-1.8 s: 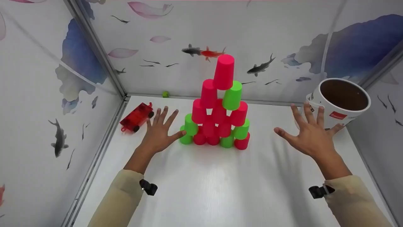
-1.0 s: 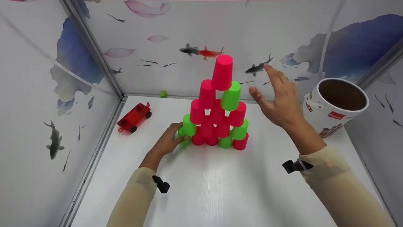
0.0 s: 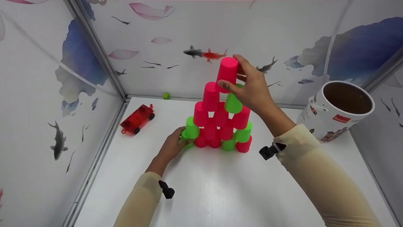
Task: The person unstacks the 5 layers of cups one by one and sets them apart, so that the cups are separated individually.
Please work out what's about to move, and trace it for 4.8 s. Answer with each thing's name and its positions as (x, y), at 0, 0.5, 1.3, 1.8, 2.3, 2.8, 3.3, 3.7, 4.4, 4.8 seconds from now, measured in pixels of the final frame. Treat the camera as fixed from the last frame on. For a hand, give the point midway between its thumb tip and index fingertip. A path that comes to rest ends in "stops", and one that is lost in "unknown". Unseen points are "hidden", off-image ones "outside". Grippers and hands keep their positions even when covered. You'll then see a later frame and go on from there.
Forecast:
pink plastic cup: (227, 74) (234, 70) (284, 128) (276, 144) (276, 144) (275, 143) (275, 143) (272, 145) stops
right hand: (228, 72) (236, 70) (286, 127) (278, 144) (278, 144) (277, 144) (277, 145) (277, 130) (240, 95) (235, 95)

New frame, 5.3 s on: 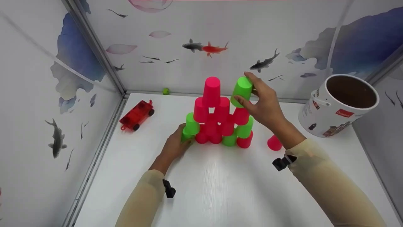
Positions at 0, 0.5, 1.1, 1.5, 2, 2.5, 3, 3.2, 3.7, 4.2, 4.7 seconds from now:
green plastic cup: (242, 91) (275, 94) (303, 128) (294, 141) (291, 142) stops
pink plastic cup: (212, 92) (212, 92) (212, 92) (212, 92) (212, 92) (212, 92) (212, 92) (212, 92) (213, 91) (229, 86) (272, 90)
right hand: (242, 88) (275, 90) (304, 125) (297, 137) (293, 139) (293, 122) (246, 92) (228, 91) (214, 91) (232, 84) (275, 88)

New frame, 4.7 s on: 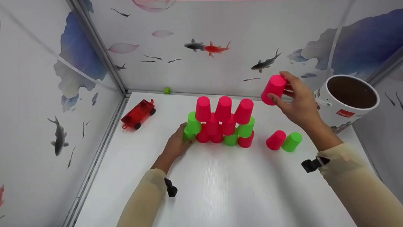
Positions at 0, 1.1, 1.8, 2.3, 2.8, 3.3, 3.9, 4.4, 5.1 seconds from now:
pink plastic cup: (273, 90) (312, 138) (307, 143) stops
pink plastic cup: (244, 112) (244, 112) (244, 112) (244, 112) (244, 112) (244, 112) (244, 112) (244, 111) (269, 113)
right hand: (276, 87) (314, 134) (310, 141) (310, 141) (308, 142) (312, 129) (259, 109) (247, 107) (271, 110)

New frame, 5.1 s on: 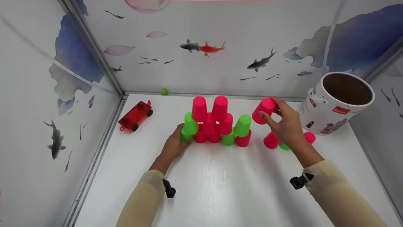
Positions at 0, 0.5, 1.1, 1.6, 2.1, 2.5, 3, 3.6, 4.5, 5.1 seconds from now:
pink plastic cup: (263, 111) (280, 129) (276, 148) (274, 152) (274, 152) (266, 151) stops
pink plastic cup: (220, 108) (220, 108) (220, 108) (220, 108) (220, 108) (220, 108) (220, 108) (221, 107) (273, 121) (299, 142)
right hand: (267, 108) (282, 127) (279, 145) (279, 151) (278, 148) (266, 128) (232, 113) (222, 106) (276, 120) (300, 140)

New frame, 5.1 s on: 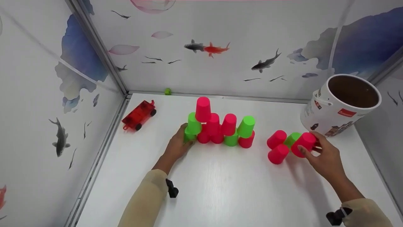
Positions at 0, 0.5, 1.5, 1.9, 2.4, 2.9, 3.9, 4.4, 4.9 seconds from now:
pink plastic cup: (303, 144) (295, 155) (292, 155) stops
pink plastic cup: (203, 110) (203, 110) (203, 110) (203, 110) (203, 110) (204, 110) (223, 105) (257, 114) (286, 123)
right hand: (305, 142) (298, 155) (296, 144) (274, 126) (237, 113) (210, 108) (223, 103) (257, 110) (286, 120)

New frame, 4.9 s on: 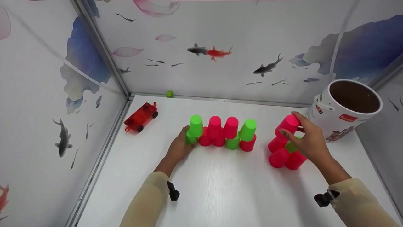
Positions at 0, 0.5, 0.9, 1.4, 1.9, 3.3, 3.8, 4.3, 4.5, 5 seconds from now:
pink plastic cup: (287, 127) (313, 145) (321, 154) (312, 163) (312, 163) (316, 161) stops
green plastic cup: (248, 130) (248, 130) (248, 130) (248, 130) (248, 130) (247, 130) (254, 131) (276, 148) (281, 154) (284, 171)
right hand: (288, 124) (313, 142) (320, 150) (313, 161) (314, 160) (248, 127) (256, 129) (278, 145) (283, 151) (284, 168)

